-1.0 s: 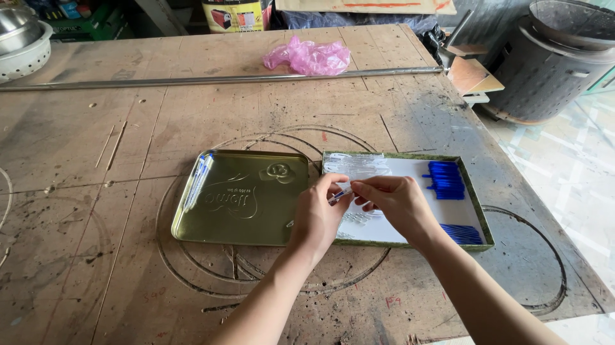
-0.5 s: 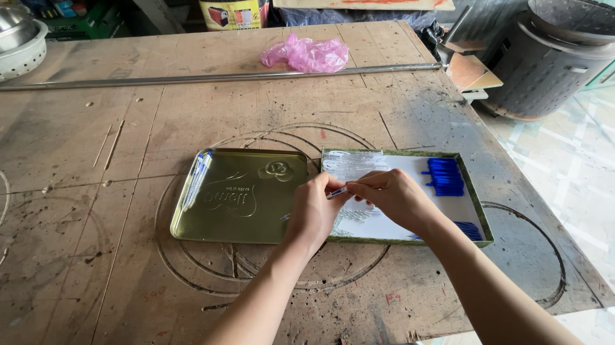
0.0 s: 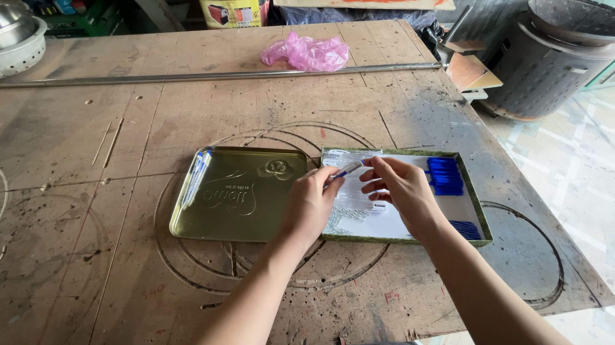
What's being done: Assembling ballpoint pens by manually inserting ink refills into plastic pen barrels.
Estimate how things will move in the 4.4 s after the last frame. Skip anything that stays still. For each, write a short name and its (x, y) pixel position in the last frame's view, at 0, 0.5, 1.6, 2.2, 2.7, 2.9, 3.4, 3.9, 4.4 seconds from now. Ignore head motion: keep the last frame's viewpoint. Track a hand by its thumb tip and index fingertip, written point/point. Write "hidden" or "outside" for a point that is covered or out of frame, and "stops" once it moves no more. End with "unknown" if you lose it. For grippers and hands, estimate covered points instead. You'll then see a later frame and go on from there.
clear ballpoint pen with blue ends: (343, 172) (340, 171) (341, 171) (341, 171) (250, 158) (218, 158) (210, 158) hidden hidden
left hand: (345, 178)/(342, 175) (337, 177)/(335, 168) (340, 176)/(331, 156) (340, 175)/(337, 171) (253, 168)/(249, 167) (219, 174)/(215, 169) (209, 167)/(209, 165) (250, 162)/(251, 163) (346, 215)/(346, 216)
right hand: (371, 158)/(362, 166) (364, 177)/(357, 160) (374, 177)/(360, 160) (384, 176)/(377, 152) (385, 180)/(372, 163) (382, 180)/(369, 167) (391, 175)/(376, 167) (384, 175)/(377, 166) (381, 166)/(379, 155)

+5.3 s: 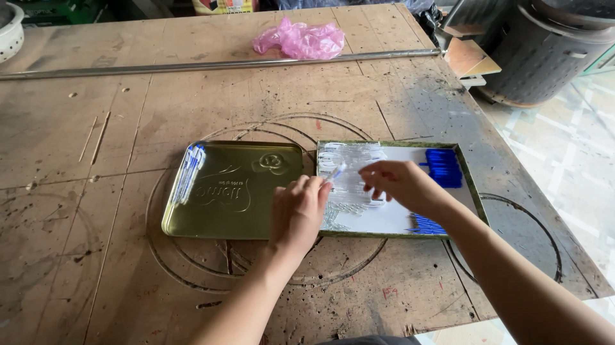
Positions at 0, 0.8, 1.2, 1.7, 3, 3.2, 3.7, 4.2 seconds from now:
clear plastic pen barrel: (332, 176) (313, 177) (316, 178) (323, 178) (337, 178) (337, 181) stops
left hand: (333, 188)/(325, 187) (314, 188)/(306, 192) (316, 190)/(308, 193) (334, 195)/(325, 198) (334, 189)/(335, 188) (334, 191)/(335, 189) (342, 194)/(341, 188) (340, 194)/(338, 189)
right hand: (366, 182)/(359, 178) (339, 228)/(338, 225) (342, 223)/(343, 224) (333, 208)/(344, 204) (361, 164)/(358, 163) (367, 160)/(365, 158) (364, 171)/(363, 170) (379, 176)/(378, 173)

